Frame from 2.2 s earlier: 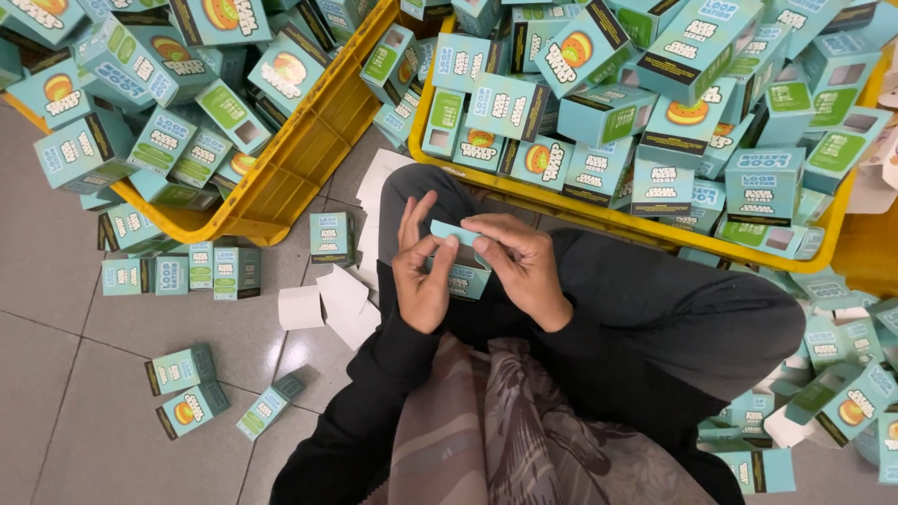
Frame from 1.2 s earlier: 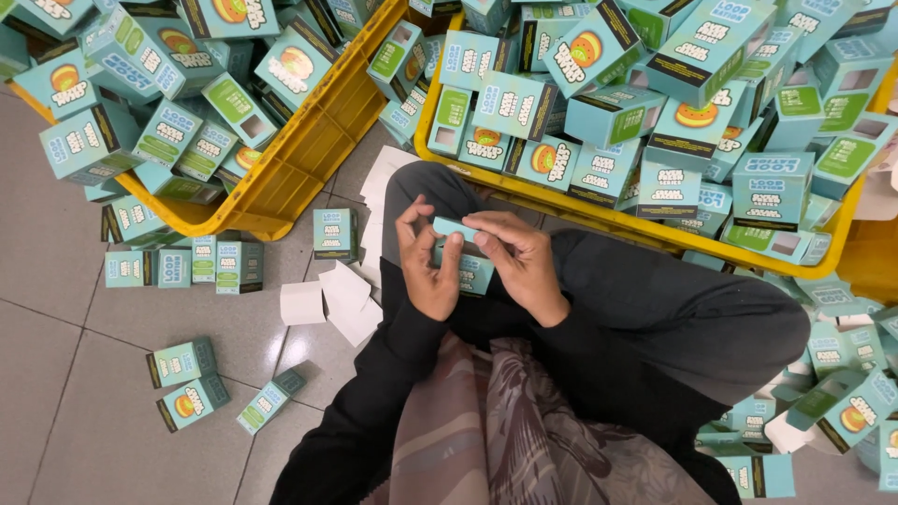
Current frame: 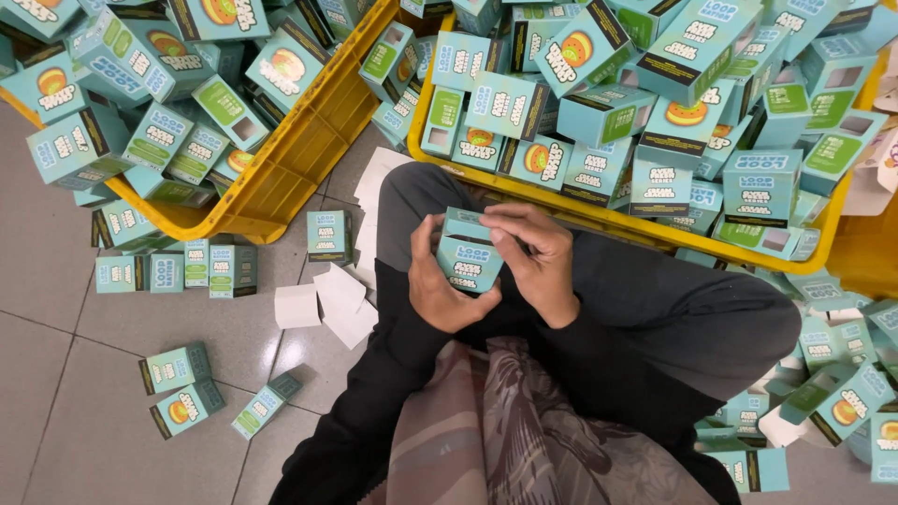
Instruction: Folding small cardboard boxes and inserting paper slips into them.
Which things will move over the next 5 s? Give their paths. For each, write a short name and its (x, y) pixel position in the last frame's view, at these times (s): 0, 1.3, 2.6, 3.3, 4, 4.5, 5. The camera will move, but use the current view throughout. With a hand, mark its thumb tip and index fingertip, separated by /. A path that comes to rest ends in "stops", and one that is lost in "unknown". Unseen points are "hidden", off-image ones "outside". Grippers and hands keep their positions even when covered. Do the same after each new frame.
teal cream cracker box: (469, 252) (475, 258) (487, 257) stops
left hand: (493, 275)/(424, 213) (494, 284)/(439, 220) (513, 284)/(451, 221) (509, 277)/(451, 216) (511, 286)/(456, 224) (509, 291)/(472, 233) (511, 288)/(469, 234)
right hand: (494, 226)/(481, 214) (493, 254)/(477, 242) (488, 252)/(482, 230) (487, 250)/(505, 218) (492, 252)/(511, 257) (491, 259)/(485, 252) (489, 260)/(487, 245)

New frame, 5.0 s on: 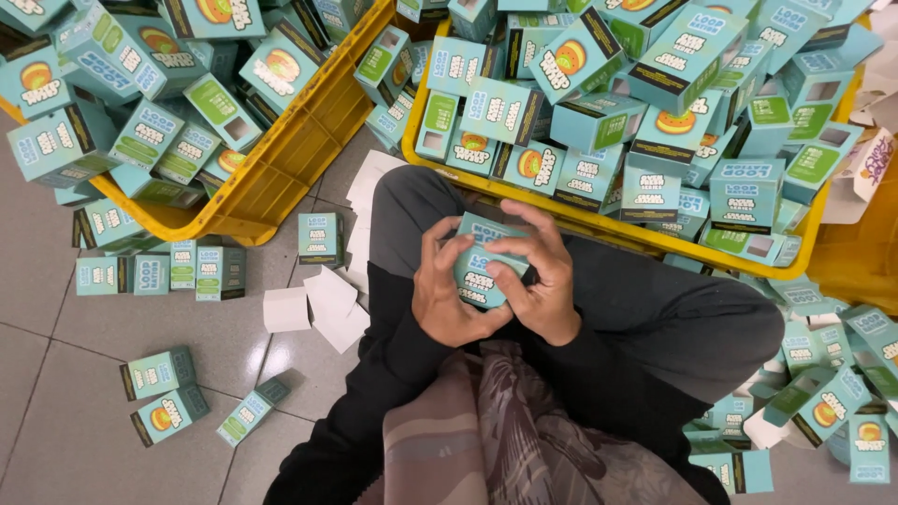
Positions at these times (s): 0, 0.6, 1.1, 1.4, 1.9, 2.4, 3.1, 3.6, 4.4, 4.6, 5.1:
teal cream cracker box: (487, 261) (487, 264) (482, 263) (493, 229) (875, 216) (776, 102) stops
teal cream cracker box: (831, 407) (831, 407) (831, 407) (831, 407) (831, 407) (831, 407) (828, 406) (828, 368) (586, 282) (582, 290) (568, 304)
left hand: (508, 288)/(469, 233) (510, 292)/(472, 233) (515, 292)/(473, 234) (524, 255)/(469, 196) (475, 227)/(416, 170) (476, 223)/(453, 188) (487, 230)/(466, 202) (603, 288)/(613, 242) (596, 279)/(581, 211) (592, 281)/(586, 232) (589, 299)/(558, 224)
right hand: (489, 260)/(487, 245) (489, 257)/(485, 251) (491, 263)/(485, 247) (507, 239)/(510, 208) (894, 236)/outside outside (794, 405)/(824, 425) (875, 416)/(857, 342) (635, 277)/(645, 221) (633, 281)/(617, 245) (610, 285)/(620, 232)

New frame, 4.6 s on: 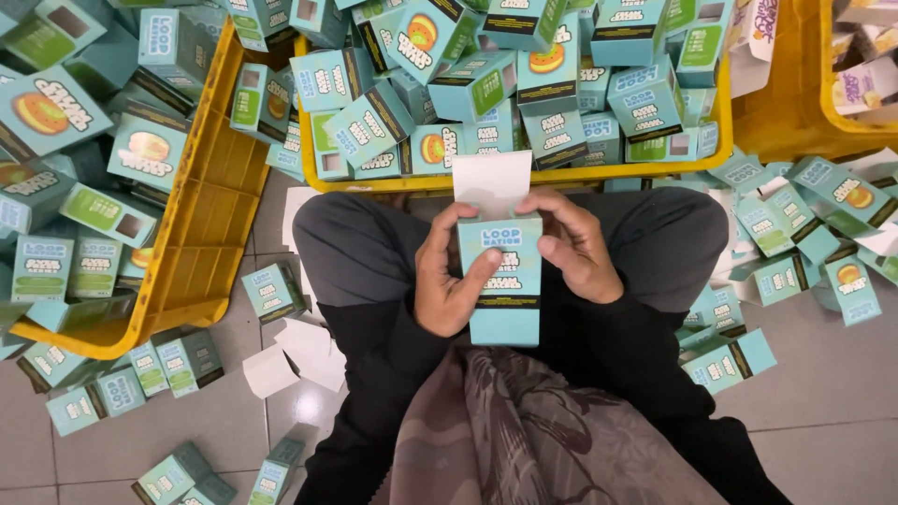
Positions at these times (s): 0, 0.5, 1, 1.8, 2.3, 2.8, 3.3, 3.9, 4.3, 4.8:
teal cream cracker box: (501, 264) (492, 282) (494, 250) (469, 229) (451, 216) (451, 223) (448, 225) (447, 227) (462, 227) (491, 249)
left hand: (499, 255)/(478, 211) (503, 273)/(452, 211) (468, 207)/(463, 203) (475, 247)/(425, 165) (510, 274)/(379, 162) (490, 262)/(362, 173) (489, 270)/(367, 160) (496, 267)/(379, 163) (508, 267)/(424, 181) (498, 271)/(419, 183)
right hand: (543, 239)/(521, 208) (523, 251)/(516, 197) (530, 252)/(506, 211) (487, 228)/(489, 159) (453, 226)/(516, 107) (480, 171)/(507, 164) (468, 185)/(464, 170) (449, 219)/(443, 182) (471, 210)/(465, 196) (491, 192)/(499, 185)

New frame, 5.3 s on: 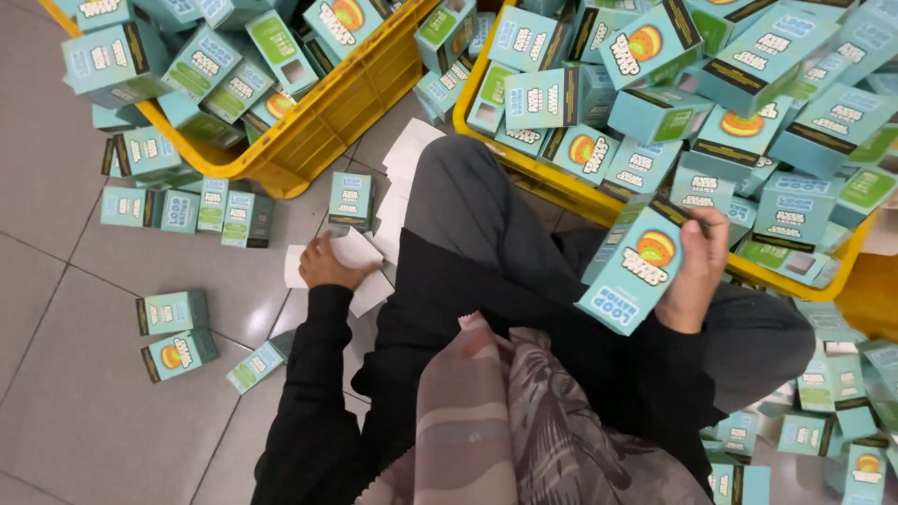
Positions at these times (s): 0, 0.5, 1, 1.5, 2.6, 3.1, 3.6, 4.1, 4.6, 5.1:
teal cream cracker box: (634, 267) (627, 268) (621, 270) (613, 271) (582, 136) (579, 131) (607, 151) (575, 157) (558, 176) (575, 184)
white paper slip: (355, 252) (348, 246) (372, 257) (352, 275) (708, 229) (697, 222) (783, 222) outside outside (845, 265)
left hand: (380, 263)/(329, 232) (363, 266)/(328, 226) (384, 268)/(352, 255) (341, 276)/(324, 268) (592, 207)/(599, 204) (600, 215)/(600, 192) (589, 206)/(573, 218) (561, 187)/(541, 136) (556, 194)/(528, 158) (579, 202)/(553, 167)
right hand: (693, 222)/(696, 214) (680, 226)/(682, 214) (673, 229)/(674, 214) (664, 230)/(665, 213) (643, 225)/(644, 213) (587, 245)/(651, 191) (676, 243)/(725, 201) (762, 242)/(841, 201) (736, 281)/(835, 241) (670, 248)/(642, 235)

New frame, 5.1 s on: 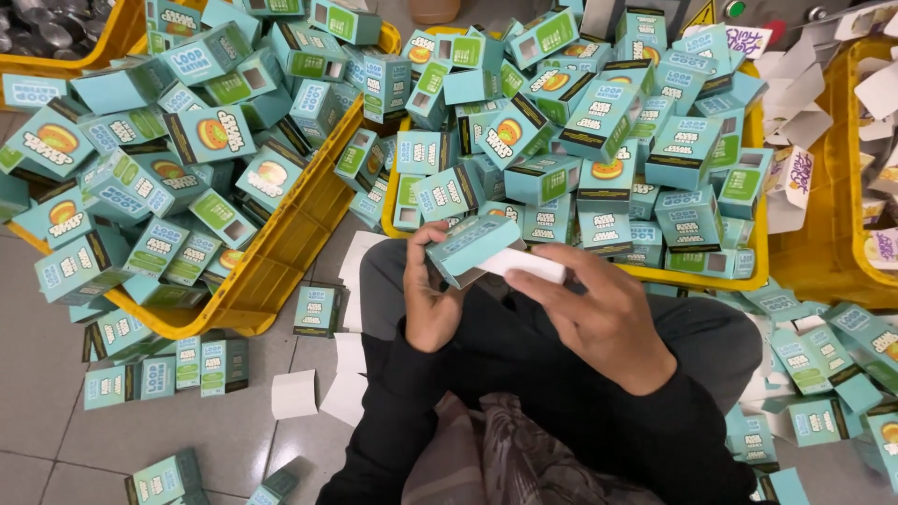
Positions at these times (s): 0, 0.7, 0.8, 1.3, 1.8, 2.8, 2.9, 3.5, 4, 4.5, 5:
teal cream cracker box: (471, 250) (448, 239) (451, 236) (463, 245) (477, 250) (484, 251) (476, 244) (539, 287) (534, 269) (535, 275) (540, 274)
white paper slip: (522, 265) (459, 270) (459, 264) hidden hidden hidden (470, 252) hidden hidden hidden hidden
left hand: (482, 262)/(449, 242) (463, 249)/(418, 234) (470, 250)/(422, 235) (475, 257)/(426, 244) (480, 267)/(436, 243) (497, 277)/(434, 222) (503, 286)/(438, 227) (553, 312)/(520, 249) (572, 330)/(497, 211) (572, 318)/(477, 210) (579, 314)/(486, 212)
right hand: (541, 279)/(511, 275) (487, 269)/(454, 259) (488, 263)/(454, 247) (473, 255)/(477, 277) (488, 269)/(493, 312) (500, 286)/(492, 249) (540, 277)/(532, 253) (561, 277)/(563, 255) (556, 255)/(606, 228) (572, 233)/(557, 223) (548, 277)/(552, 229)

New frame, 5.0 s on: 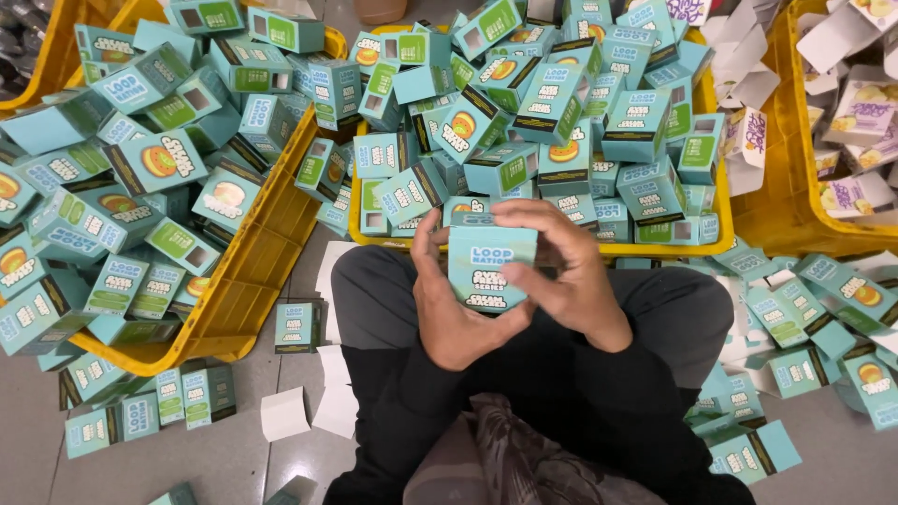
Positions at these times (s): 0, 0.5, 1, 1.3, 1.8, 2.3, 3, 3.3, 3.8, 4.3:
teal cream cracker box: (491, 264) (509, 272) (518, 281) (521, 283) (517, 283) (497, 260) (491, 270) (626, 222) (734, 151) (695, 152)
left hand: (536, 296)/(431, 210) (516, 286)/(475, 224) (525, 293)/(489, 233) (529, 294)/(494, 236) (524, 291)/(491, 256) (479, 258)/(460, 230) (469, 273)/(451, 254) (405, 254)/(380, 233) (392, 258)/(377, 239) (389, 255)/(377, 246)
right hand: (497, 265)/(495, 218) (513, 261)/(517, 220) (517, 269)/(526, 246) (523, 271)/(532, 257) (521, 265)/(523, 253) (504, 317)/(517, 197) (495, 291)/(503, 236) (623, 243)/(652, 194) (710, 178)/(759, 155) (786, 208)/(819, 196)

